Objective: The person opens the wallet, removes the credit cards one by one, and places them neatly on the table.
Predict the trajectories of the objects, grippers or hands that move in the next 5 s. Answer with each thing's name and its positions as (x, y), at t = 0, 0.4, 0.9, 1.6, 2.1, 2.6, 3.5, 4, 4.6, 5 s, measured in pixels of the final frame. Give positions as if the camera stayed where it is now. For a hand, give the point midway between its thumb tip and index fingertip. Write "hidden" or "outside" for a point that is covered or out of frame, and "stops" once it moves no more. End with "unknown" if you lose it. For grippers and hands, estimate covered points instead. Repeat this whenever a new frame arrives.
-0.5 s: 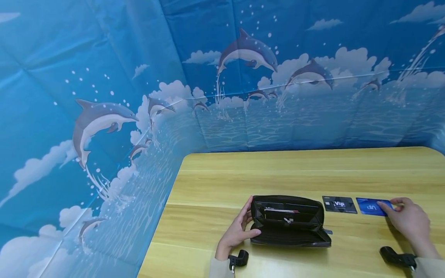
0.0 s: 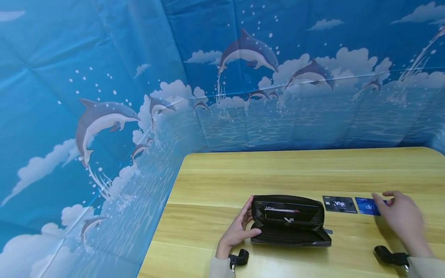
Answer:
right hand: (386, 195) (331, 183) (288, 206) stops

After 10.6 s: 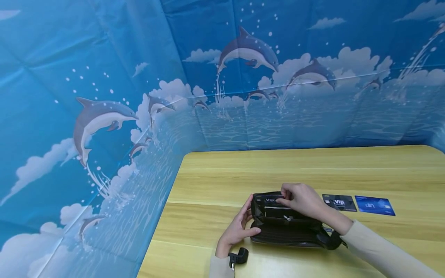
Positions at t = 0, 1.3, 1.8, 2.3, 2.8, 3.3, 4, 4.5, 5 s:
dark gray VIP card: (270, 201) (273, 197) (276, 193) (282, 189) (297, 182) (317, 179) (346, 179) (374, 185) (395, 192)
right hand: (287, 200) (286, 193) (287, 185) (295, 181) (312, 176) (335, 173) (364, 173) (398, 178) (422, 186)

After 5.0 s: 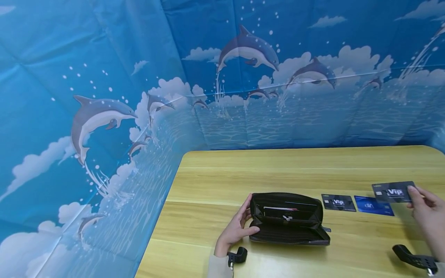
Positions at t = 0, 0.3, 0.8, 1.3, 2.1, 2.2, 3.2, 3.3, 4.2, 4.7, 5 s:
dark gray VIP card: (394, 192) (403, 197) (410, 204) (412, 207) (410, 209) stops
right hand: (422, 186) (432, 191) (438, 196) (439, 203) (437, 210) (436, 210) (438, 215) (439, 215) (442, 213) (406, 196) (348, 189)

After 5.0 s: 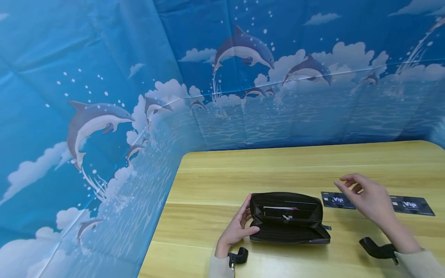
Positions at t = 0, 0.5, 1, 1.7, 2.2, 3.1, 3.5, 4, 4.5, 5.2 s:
right hand: (346, 184) (300, 209) (303, 205) (307, 205) stops

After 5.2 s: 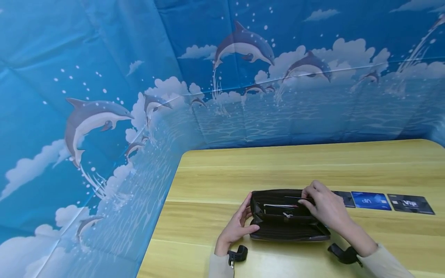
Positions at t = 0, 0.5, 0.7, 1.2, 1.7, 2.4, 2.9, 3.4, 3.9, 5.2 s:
plain black card: (298, 201) (300, 199) (299, 199) (300, 200) (300, 200) (299, 195) (300, 194) (303, 194) (312, 186) (339, 201)
right hand: (309, 202) (309, 199) (309, 199) (313, 204) (314, 202) (314, 194) (314, 195) (318, 195) (330, 191) (353, 197)

